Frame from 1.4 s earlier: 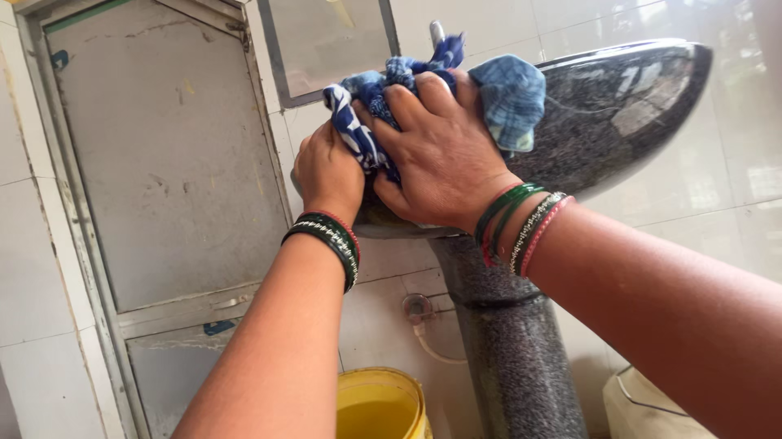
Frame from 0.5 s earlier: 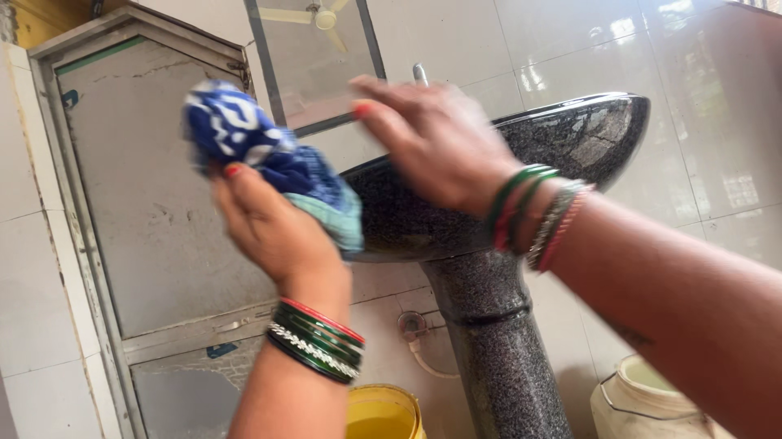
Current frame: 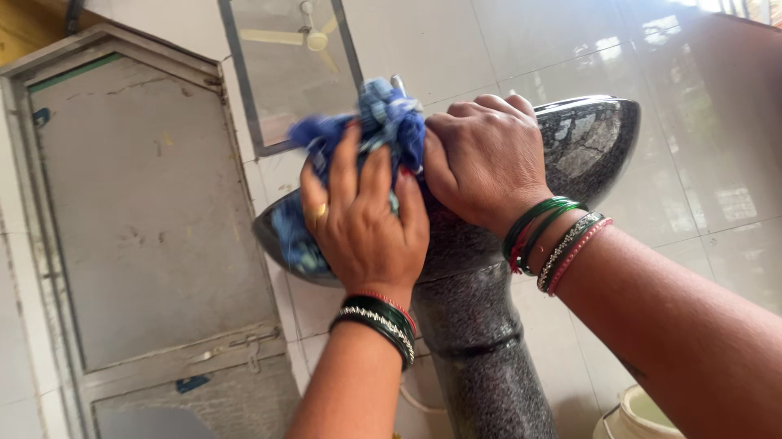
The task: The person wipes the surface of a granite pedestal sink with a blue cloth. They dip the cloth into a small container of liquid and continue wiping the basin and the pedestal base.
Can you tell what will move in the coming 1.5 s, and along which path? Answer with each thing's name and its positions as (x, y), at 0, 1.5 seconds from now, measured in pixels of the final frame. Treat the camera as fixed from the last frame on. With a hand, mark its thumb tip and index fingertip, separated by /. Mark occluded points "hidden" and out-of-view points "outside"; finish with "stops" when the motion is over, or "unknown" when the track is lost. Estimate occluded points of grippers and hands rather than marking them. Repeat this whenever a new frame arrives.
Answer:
blue patterned cloth: (360, 152) (292, 190)
left hand: (400, 174)/(378, 148) (317, 200)/(293, 194)
right hand: (420, 132)/(437, 144) (434, 108)/(452, 126)

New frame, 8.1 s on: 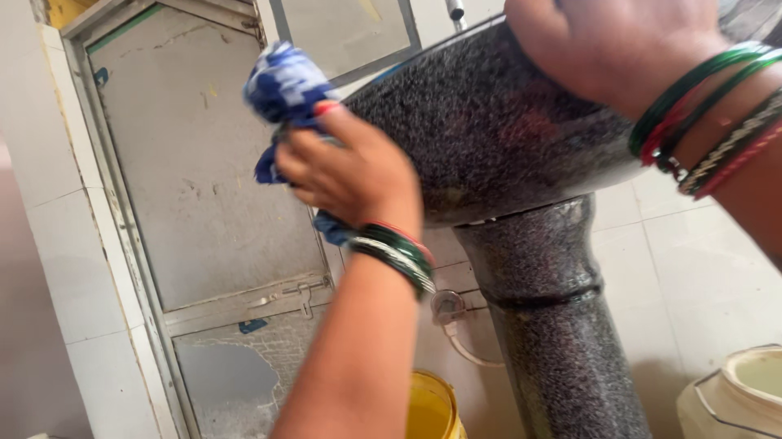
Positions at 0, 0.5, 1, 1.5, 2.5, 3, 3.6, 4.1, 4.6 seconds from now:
blue patterned cloth: (293, 116) (317, 200) (394, 238) (408, 222) (409, 213) (398, 245) (302, 159) (288, 184) (336, 73)
left hand: (327, 119)/(298, 136) (293, 173)/(316, 160) (358, 220)/(379, 201) (361, 227)/(395, 217) (376, 192)/(396, 191) (368, 229)/(384, 211) (322, 138)/(300, 175) (296, 167)/(290, 189) (377, 95)/(343, 91)

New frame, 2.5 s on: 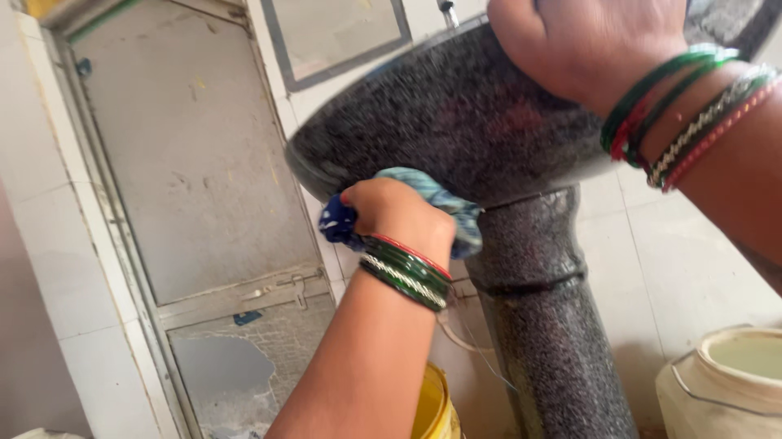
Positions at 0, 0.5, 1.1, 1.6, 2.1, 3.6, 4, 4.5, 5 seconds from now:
blue patterned cloth: (397, 205) (388, 235) (293, 154) (279, 178) (324, 72) (543, 7) outside outside outside
left hand: (365, 185)/(385, 183) (358, 220)/(373, 203) (312, 134)/(292, 169) (287, 162)/(282, 183) (364, 94)/(332, 89) outside outside/(445, 1) (362, 10)/(381, 49) (370, 13)/(381, 48)

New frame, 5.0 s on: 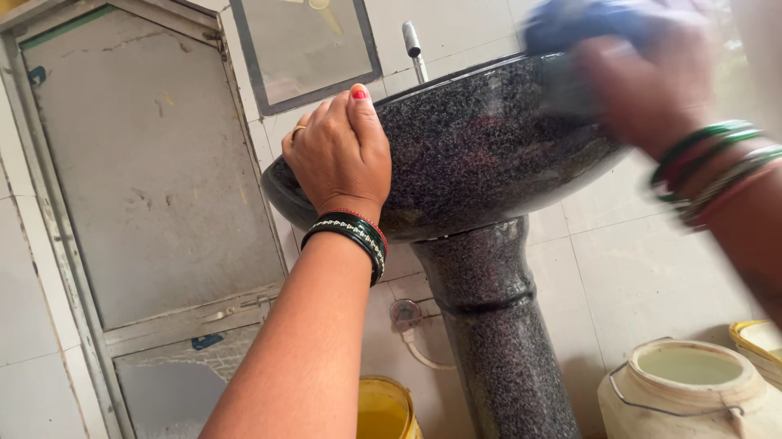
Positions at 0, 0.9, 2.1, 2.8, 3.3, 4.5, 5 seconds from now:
blue patterned cloth: (580, 49) (692, 77) (697, 90) (518, 91) (592, 304) hidden hidden
left hand: (357, 88)/(363, 109) (358, 85)/(364, 112) (356, 87)/(362, 101) (356, 93)/(360, 105) (405, 189)/(382, 167) unknown
right hand: (593, 51)/(567, 39) (680, 51)/(696, 36) (720, 84)/(666, 57) (521, 133)/(535, 65) (624, 284)/(599, 278) unknown

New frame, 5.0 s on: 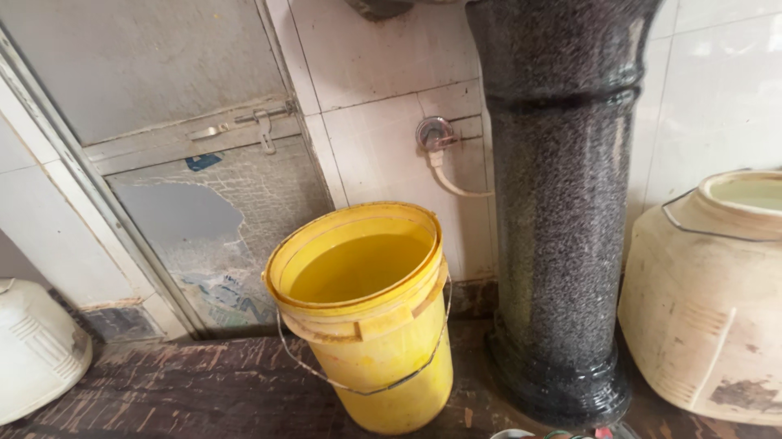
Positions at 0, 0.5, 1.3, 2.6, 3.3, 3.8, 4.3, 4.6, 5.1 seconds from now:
blue patterned cloth: hidden hidden hidden (533, 431) (505, 402) (499, 398) (492, 393) (521, 390) (507, 394)
left hand: outside/(496, 411) outside/(491, 407) outside/(487, 412) (513, 387)/(543, 406) (480, 383)/(507, 385) (496, 403)/(507, 421) (470, 357)/(504, 371) (496, 329)/(528, 336) (510, 372)/(501, 377)

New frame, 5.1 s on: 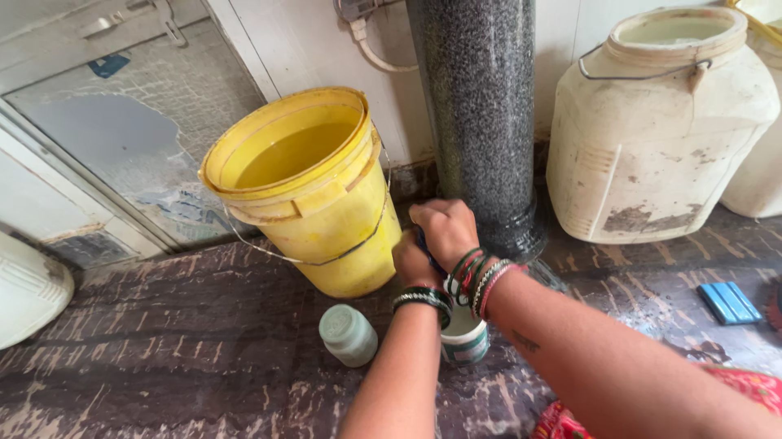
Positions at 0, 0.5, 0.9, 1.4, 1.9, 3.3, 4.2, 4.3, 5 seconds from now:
blue patterned cloth: (424, 244) (439, 249) (407, 233) (418, 191) (426, 219) (363, 89) hidden hidden hidden
left hand: (432, 230)/(426, 236) (424, 235)/(428, 243) (392, 207)/(420, 220) (427, 194)/(429, 203) (429, 223)/(429, 235) (311, 81)/(302, 33) unknown
right hand: (419, 219)/(417, 216) (437, 223)/(437, 215) (387, 233)/(378, 172) (400, 162)/(398, 174) (416, 186)/(414, 202) (324, 24)/outside unknown

